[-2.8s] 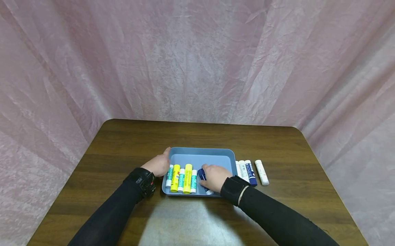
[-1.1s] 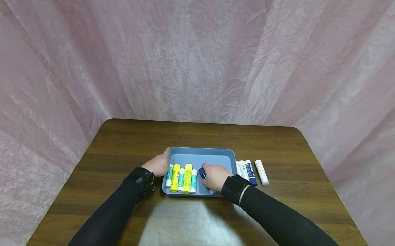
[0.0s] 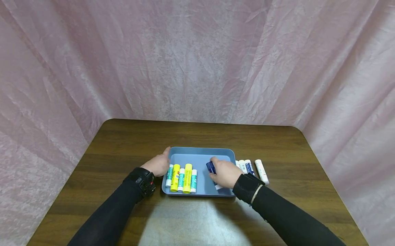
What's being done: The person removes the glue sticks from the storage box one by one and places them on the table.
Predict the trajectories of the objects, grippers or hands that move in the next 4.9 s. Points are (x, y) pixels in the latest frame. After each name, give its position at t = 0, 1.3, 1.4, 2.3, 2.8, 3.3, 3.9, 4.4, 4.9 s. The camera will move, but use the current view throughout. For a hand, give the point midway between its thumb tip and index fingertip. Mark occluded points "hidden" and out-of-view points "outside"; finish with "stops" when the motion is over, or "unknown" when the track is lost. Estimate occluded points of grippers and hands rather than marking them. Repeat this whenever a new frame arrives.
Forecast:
dark blue glue stick with white base: (214, 176) (229, 172) (231, 172) (242, 167) (250, 166) (256, 167) (262, 168) (266, 168) (270, 170)
right hand: (208, 167) (224, 163) (225, 162) (238, 158) (245, 158) (251, 159) (257, 159) (262, 160) (266, 161)

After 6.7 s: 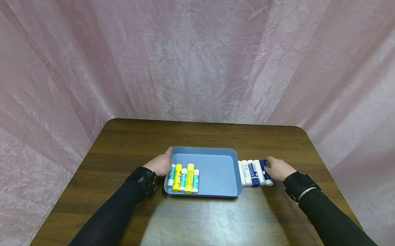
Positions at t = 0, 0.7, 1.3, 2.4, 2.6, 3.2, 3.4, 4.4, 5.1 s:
left hand: (170, 153) (171, 153) (171, 153) (170, 153) (170, 153) (171, 153) (171, 153) (173, 167) (174, 172)
right hand: (264, 164) (263, 163) (262, 162) (235, 165) stops

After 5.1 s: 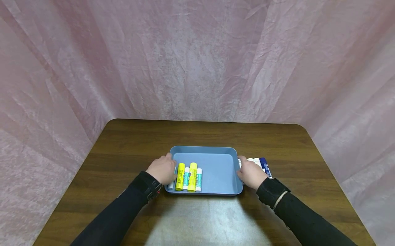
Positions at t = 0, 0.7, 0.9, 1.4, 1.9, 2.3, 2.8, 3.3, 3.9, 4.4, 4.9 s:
green and white glue stick: (173, 177) (175, 179) (175, 179) (177, 179) (177, 179) (177, 179) (177, 176) (176, 168) (172, 160) (166, 159) (162, 160)
left hand: (174, 171) (175, 172) (177, 172) (179, 173) (179, 172) (179, 171) (180, 168) (180, 160) (175, 152) (169, 150) (164, 151)

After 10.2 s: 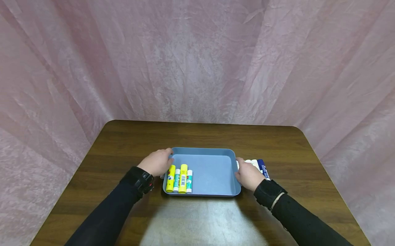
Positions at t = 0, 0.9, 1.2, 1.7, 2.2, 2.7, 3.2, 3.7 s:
left hand: (172, 156) (172, 168) (173, 169) (174, 171) (176, 171) (178, 172) stops

